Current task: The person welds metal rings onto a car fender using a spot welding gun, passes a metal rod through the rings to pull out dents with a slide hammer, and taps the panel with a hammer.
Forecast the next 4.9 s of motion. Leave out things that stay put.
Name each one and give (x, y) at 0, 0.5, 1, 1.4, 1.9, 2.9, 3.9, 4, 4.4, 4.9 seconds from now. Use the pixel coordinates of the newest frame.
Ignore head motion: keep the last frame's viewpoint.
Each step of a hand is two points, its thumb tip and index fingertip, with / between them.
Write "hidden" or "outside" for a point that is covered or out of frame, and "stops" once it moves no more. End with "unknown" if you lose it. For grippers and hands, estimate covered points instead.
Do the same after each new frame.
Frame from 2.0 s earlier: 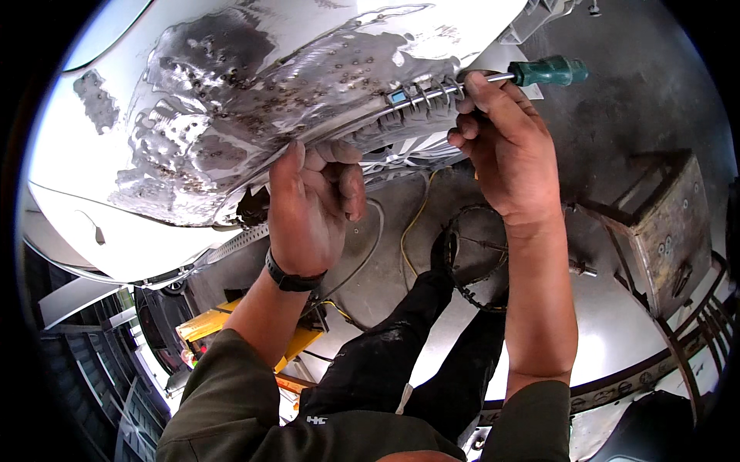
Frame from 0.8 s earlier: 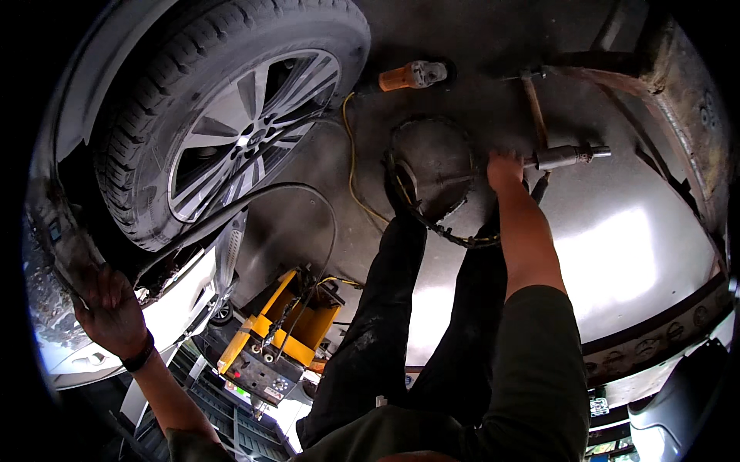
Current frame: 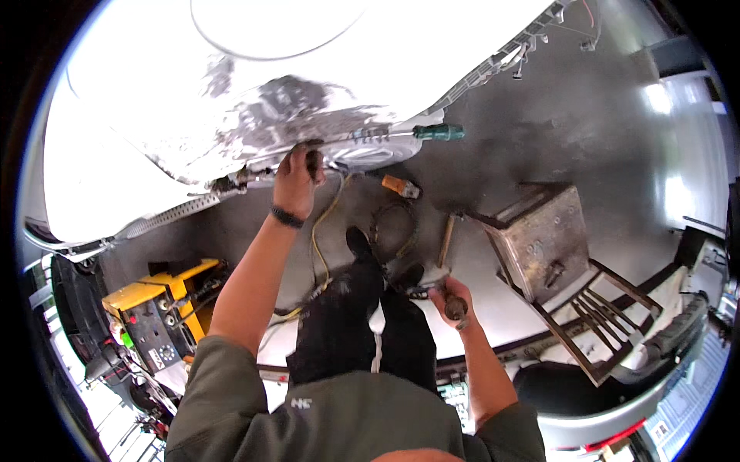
metal slide hammer: (446, 300) (546, 291) (491, 269) (463, 253) (456, 267) (414, 229) (410, 269) (406, 285) (411, 325) (445, 390)
long green-handled screwdriver: (395, 134) (389, 134) (393, 136) (414, 133) (415, 135) (415, 132) (418, 142) stops
left hand: (301, 146)/(313, 154) (317, 144)/(331, 152) (313, 144)/(325, 148) (334, 138)/(336, 141) (327, 138)/(334, 140) (326, 142)/(335, 145) (330, 208)/(339, 209) (350, 281)/(352, 271) (432, 408)/(426, 382) (458, 408)/(447, 405)
right hand: (434, 288)/(440, 291) (460, 262)/(441, 276) (424, 258)/(439, 279) (406, 287)/(424, 297) (393, 292)/(406, 307) (398, 285)/(407, 313) (397, 288)/(403, 316) (398, 287)/(404, 315) (399, 284)/(410, 314) (404, 345)/(407, 339)

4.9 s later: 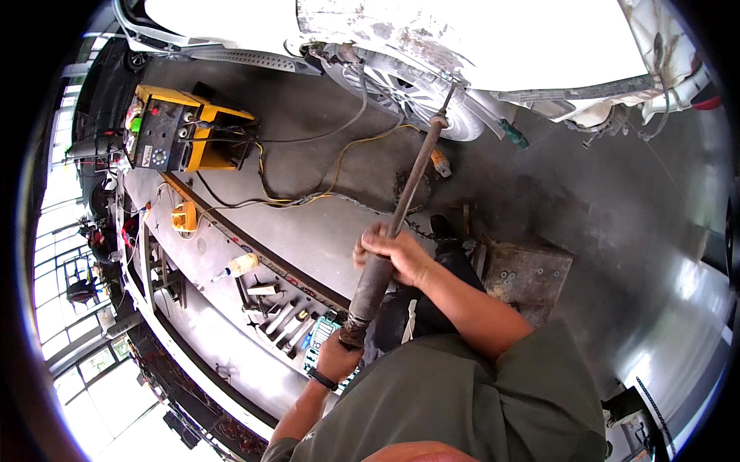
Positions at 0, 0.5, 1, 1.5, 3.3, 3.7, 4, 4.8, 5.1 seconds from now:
metal slide hammer: (400, 214) (402, 232) (400, 220) (397, 219) (402, 199) (404, 192) (399, 187) (390, 188) (391, 194)
left hand: (361, 345)/(354, 338) (371, 345)/(362, 339) (366, 344)/(355, 337) (361, 348)/(352, 338) (390, 91)/(397, 94) (425, 68)/(432, 75) (427, 68)/(433, 75) (413, 83)/(419, 86) (332, 276)/(341, 266)
right hand: (368, 237)/(372, 237) (424, 134)/(417, 144) (374, 244)/(367, 233) (371, 248)/(363, 244) (371, 249)/(363, 254) (383, 239)/(363, 253) (378, 239)/(359, 254) (369, 231)/(347, 246) (372, 229)/(349, 246)

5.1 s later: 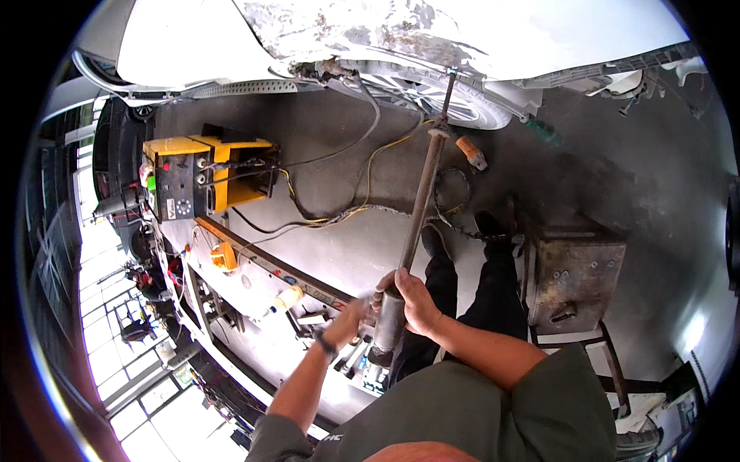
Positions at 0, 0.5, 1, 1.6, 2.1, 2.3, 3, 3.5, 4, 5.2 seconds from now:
metal slide hammer: (415, 225) (418, 230) (417, 240) (428, 275) (524, 340) (564, 280) (476, 295) (427, 270) (423, 256) (440, 253)
left hand: (371, 314)/(380, 300) (393, 362)/(383, 354) (395, 364)/(386, 353) (406, 363)/(395, 355) (366, 303)/(364, 293) (348, 287)/(347, 277) outside (443, 0)/(509, 2) (465, 28)/(523, 24) (463, 33)/(524, 23)
right hand: (401, 271)/(380, 291) (382, 286)/(380, 287) (406, 190)/(404, 194) (364, 360)/(363, 359) (461, 304)/(456, 320) (526, 252)/(519, 269) (477, 268)/(465, 274) (424, 252)/(416, 252) (414, 244)/(405, 245) (431, 80)/(448, 62)

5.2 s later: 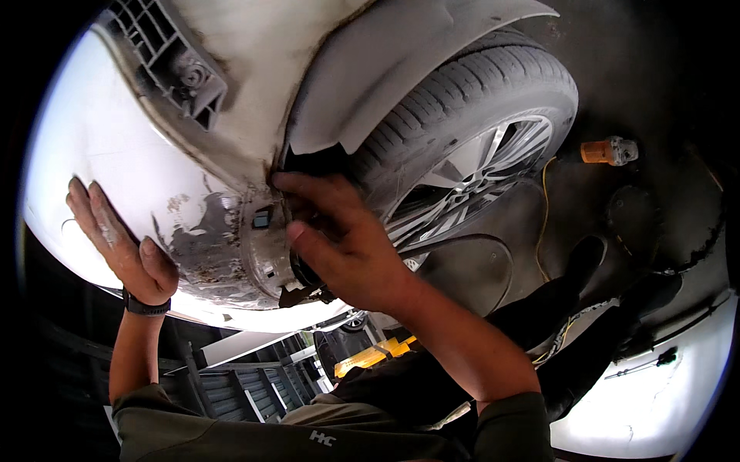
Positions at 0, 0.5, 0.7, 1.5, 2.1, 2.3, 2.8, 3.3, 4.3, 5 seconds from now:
left hand: (143, 238)/(93, 178) (142, 247)/(90, 183) (145, 245)/(90, 182) (143, 245)/(89, 184) (143, 246)/(89, 183) (143, 244)/(92, 182) (141, 236)/(94, 179) (140, 234)/(96, 178) (142, 227)/(95, 179) (153, 225)/(136, 197)
right hand: (295, 235)/(285, 185) (290, 250)/(274, 180) (287, 258)/(268, 190) (304, 241)/(287, 208) (285, 213)/(284, 202) (300, 209)/(298, 201) (297, 231)/(298, 188) (297, 171)/(300, 191) (329, 179)/(319, 182) (342, 189)/(337, 178)

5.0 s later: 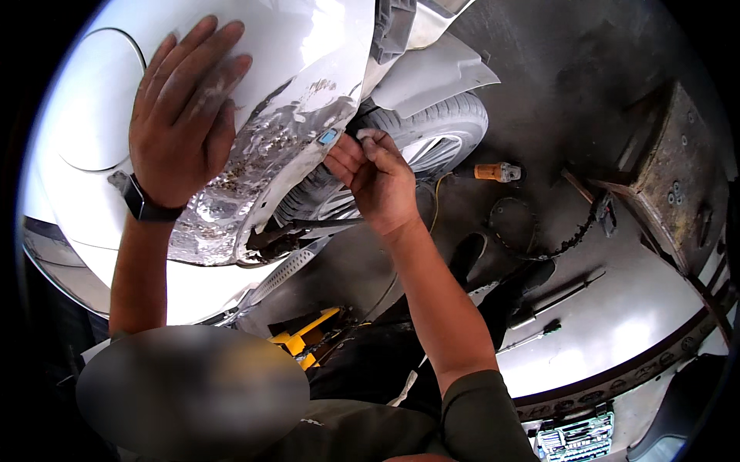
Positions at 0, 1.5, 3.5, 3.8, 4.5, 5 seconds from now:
wooden-handled body hammer: (577, 185) hidden (550, 195) (532, 188) (220, 348) (156, 267)
left hand: (215, 100)/(245, 59) (282, 173)/(310, 104) (257, 139)/(259, 64) (332, 128)/(345, 58) (198, 214)/(197, 151) (205, 210)/(198, 144)
right hand: (371, 141)/(365, 133) (401, 216)/(400, 215) (548, 212)/(553, 200) (527, 208)/(532, 196) (353, 231)/(343, 246) (287, 179)/(288, 195)

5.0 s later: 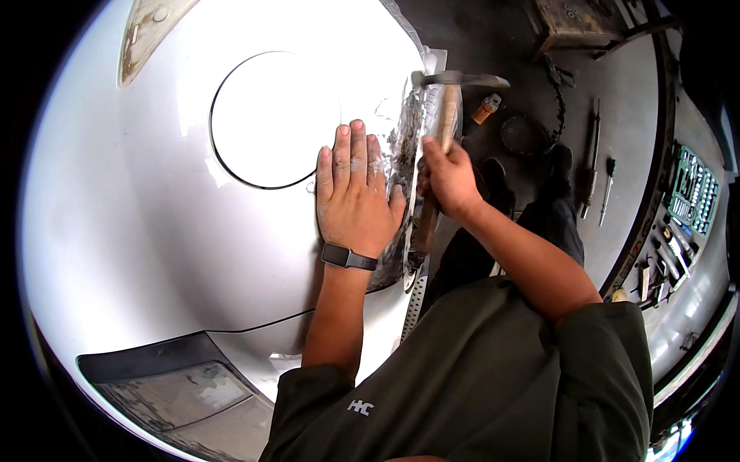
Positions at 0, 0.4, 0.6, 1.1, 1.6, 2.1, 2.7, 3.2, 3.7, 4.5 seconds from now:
wooden-handled body hammer: (439, 156) (458, 146) (445, 151) (438, 148) (442, 145) (438, 148) (440, 147) (490, 173) (505, 164) (445, 136)
left hand: (395, 188)/(373, 140) (398, 187)/(372, 139) (399, 187)/(372, 139) (398, 186)/(371, 140) (399, 185)/(371, 141) (398, 185)/(370, 141) (397, 186)/(369, 140) (410, 143)/(399, 91) (414, 146)/(410, 95) (401, 184)/(399, 131)
right hand: (431, 137)/(434, 152) (443, 126)/(443, 141) (434, 131)/(434, 145) (422, 136)/(423, 147) (427, 132)/(426, 144) (427, 133)/(427, 146) (420, 138)/(422, 149) (480, 162)/(480, 171) (493, 153)/(494, 162) (433, 140)/(432, 142)

